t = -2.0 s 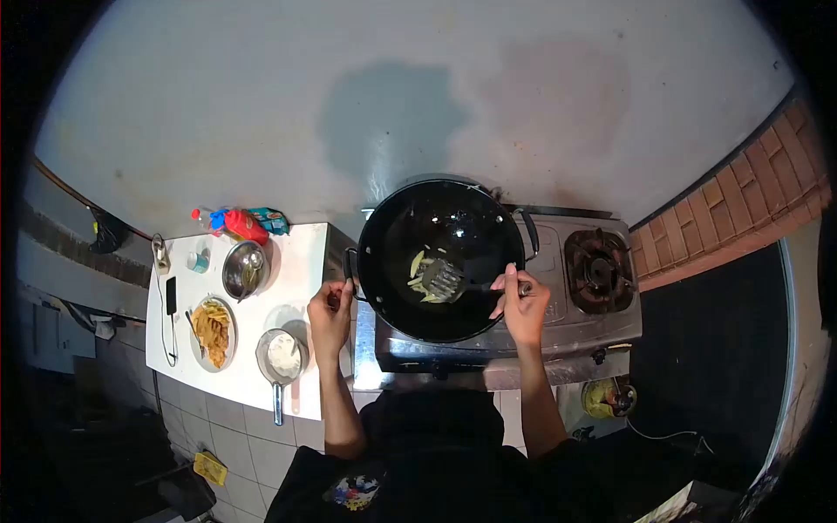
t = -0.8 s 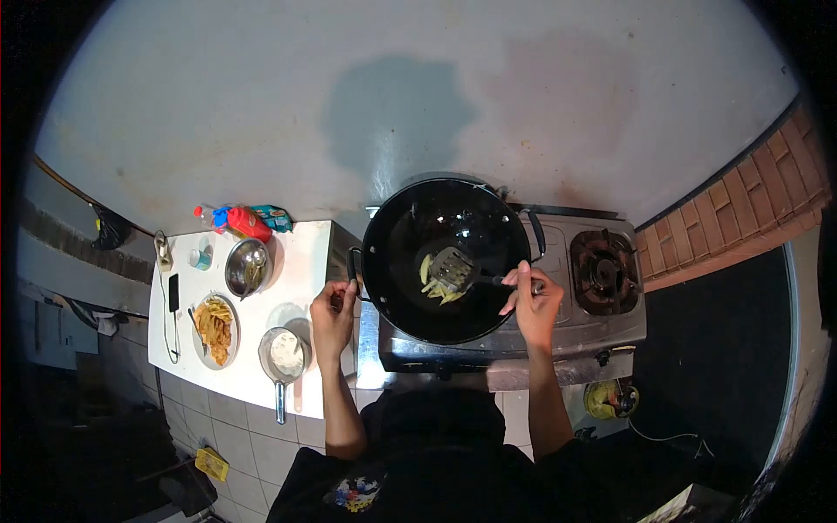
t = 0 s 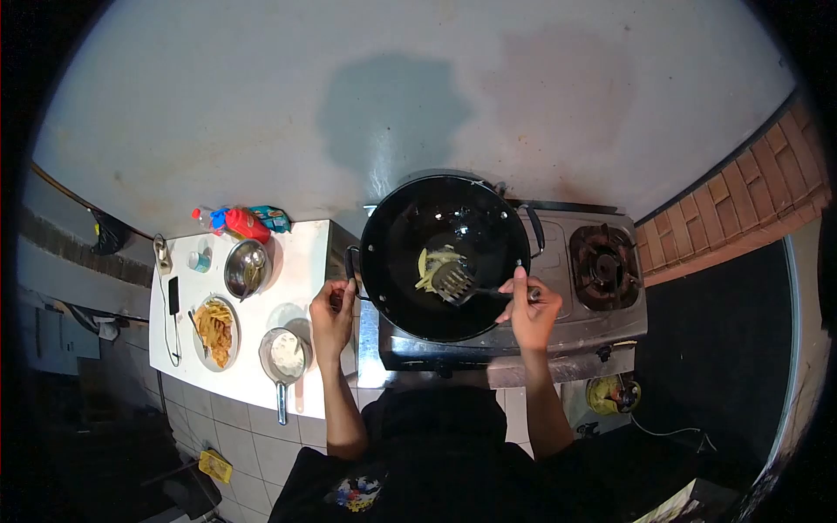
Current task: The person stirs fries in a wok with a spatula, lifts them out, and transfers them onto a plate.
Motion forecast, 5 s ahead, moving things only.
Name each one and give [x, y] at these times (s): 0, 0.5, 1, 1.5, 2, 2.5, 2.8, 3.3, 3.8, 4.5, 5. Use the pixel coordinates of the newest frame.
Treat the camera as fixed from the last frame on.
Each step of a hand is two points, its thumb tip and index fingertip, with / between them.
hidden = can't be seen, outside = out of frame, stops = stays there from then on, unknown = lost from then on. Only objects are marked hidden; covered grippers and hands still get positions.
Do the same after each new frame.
black slotted spatula: [483, 290] [471, 281] [470, 273] [470, 283] [505, 268] [474, 258] [489, 260] [479, 260] [474, 259] [484, 255] [486, 256]
right hand: [518, 270]/[505, 291] [508, 266]/[495, 283] [502, 261]/[492, 279] [499, 269]/[490, 288] [521, 256]/[528, 269] [485, 231]/[492, 250] [488, 232]/[501, 245] [483, 231]/[491, 249] [485, 224]/[489, 249] [502, 222]/[504, 249] [503, 223]/[504, 250]

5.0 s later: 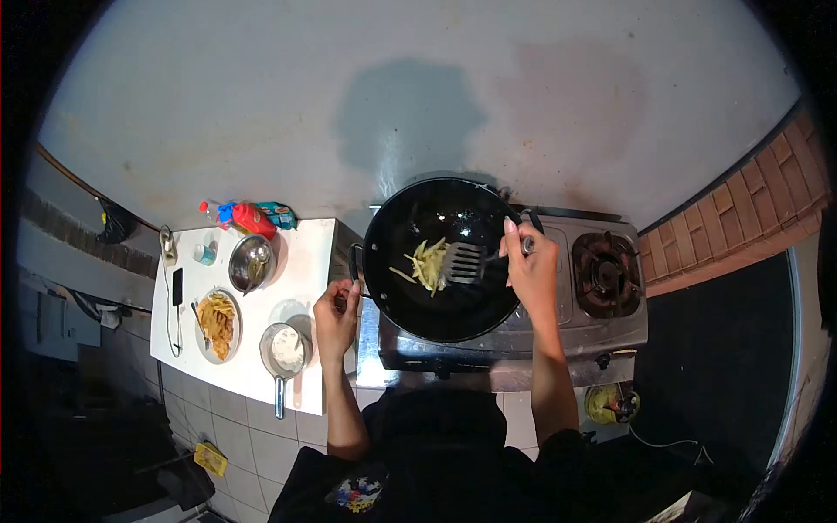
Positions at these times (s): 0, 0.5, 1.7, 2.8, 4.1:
black slotted spatula: [487, 258] [489, 257] [463, 272] [465, 277] [469, 261]
right hand: [505, 226]/[505, 253] [499, 229]/[505, 250] [486, 248]/[480, 270] [489, 260]/[492, 281] [495, 242]/[483, 264]

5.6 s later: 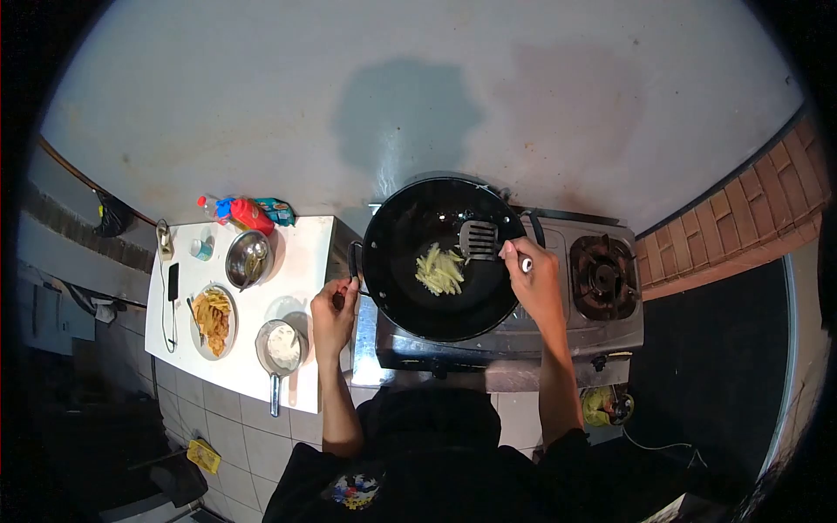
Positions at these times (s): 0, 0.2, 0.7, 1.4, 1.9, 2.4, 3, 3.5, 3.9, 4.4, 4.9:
black slotted spatula: [494, 248] [486, 260] [484, 262] [475, 275] [478, 284] [477, 282] [481, 268] [471, 270] [474, 266] [468, 266] [480, 273]
right hand: [510, 242]/[510, 253] [501, 250]/[500, 262] [500, 252]/[498, 264] [507, 274]/[501, 289] [512, 265]/[499, 280] [510, 266]/[500, 285] [513, 256]/[499, 268] [502, 267]/[491, 274] [508, 262]/[493, 270] [494, 258]/[489, 270] [504, 262]/[497, 272]

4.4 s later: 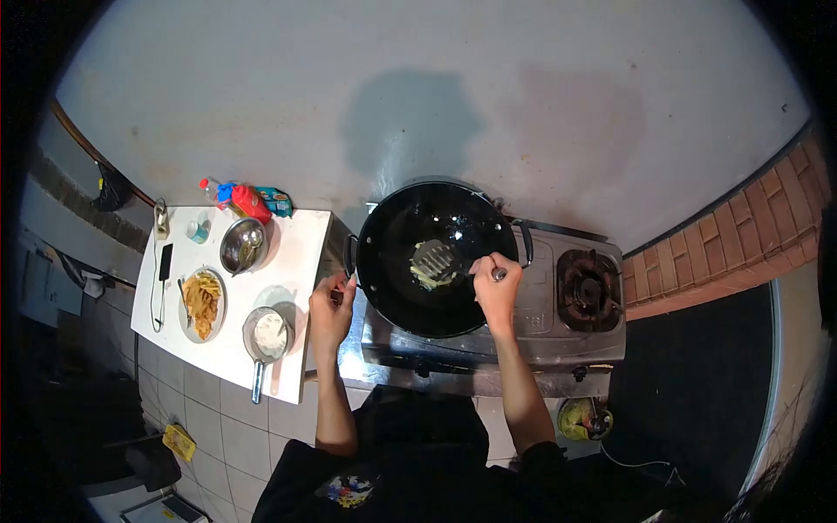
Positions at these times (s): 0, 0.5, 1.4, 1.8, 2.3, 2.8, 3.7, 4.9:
bunch of pale yellow fries: [432, 272] [427, 272] [407, 257] [426, 266] [409, 268] [412, 263] [414, 266] [418, 267]
right hand: [484, 260]/[478, 272] [494, 265]/[486, 273] [470, 234]/[468, 242] [481, 237]/[482, 240] [481, 234]/[478, 242] [488, 232]/[483, 246] [467, 252]/[470, 252] [499, 243]/[494, 256]

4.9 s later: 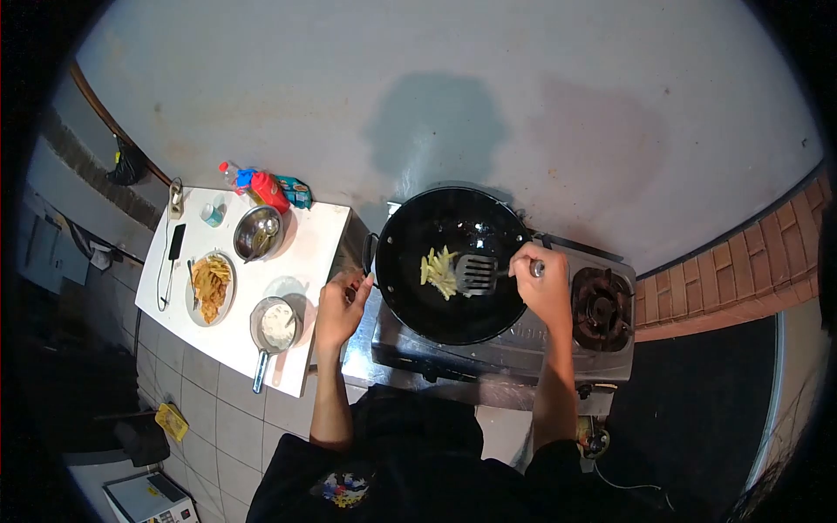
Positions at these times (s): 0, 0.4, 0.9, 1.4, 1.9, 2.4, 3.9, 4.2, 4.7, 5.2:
black slotted spatula: [497, 273] [491, 270] [473, 281] [481, 278] [502, 291] [477, 276] [492, 298] [486, 300] [478, 279] [468, 246]
left hand: [373, 279]/[364, 274] [369, 277]/[363, 278] [368, 269]/[361, 275] stops
right hand: [523, 255]/[516, 267] [525, 257]/[515, 265] [510, 278]/[500, 289] [516, 275]/[508, 279] [516, 261]/[523, 283] [498, 251]/[499, 274] [517, 271]/[517, 292] [507, 272]/[512, 297] [505, 253]/[497, 272] [470, 250]/[479, 249]

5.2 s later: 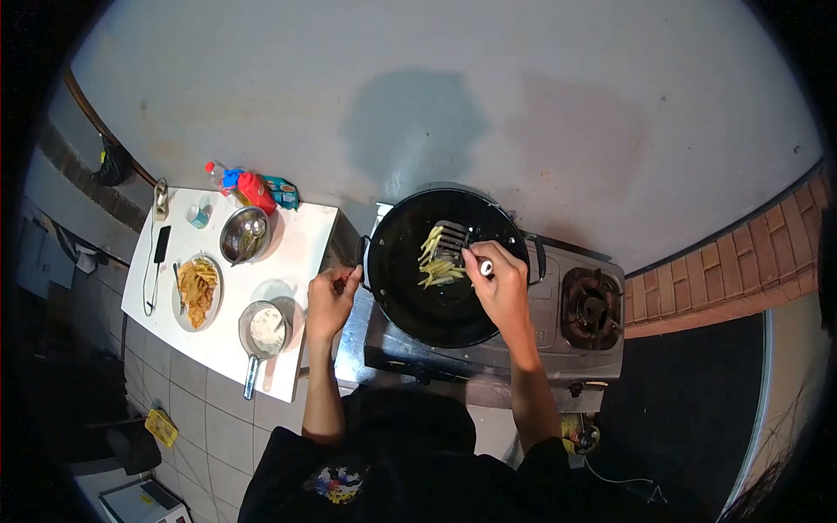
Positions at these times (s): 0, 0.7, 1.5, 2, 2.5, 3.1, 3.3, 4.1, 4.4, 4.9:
black slotted spatula: [464, 250] [481, 246] [478, 273] [475, 275] [471, 277] [463, 287] [463, 283] [467, 271] [477, 261] [468, 266]
bunch of pale yellow fries: [438, 264] [441, 265] [445, 278] stops
right hand: [466, 254]/[475, 253] [489, 252]/[495, 254] [510, 250]/[499, 267] [502, 258]/[493, 277] [501, 263]/[491, 279] [495, 276]/[487, 292] [493, 268]/[486, 286] [489, 264]/[485, 276] [486, 258]/[491, 264] [480, 261]/[484, 270]

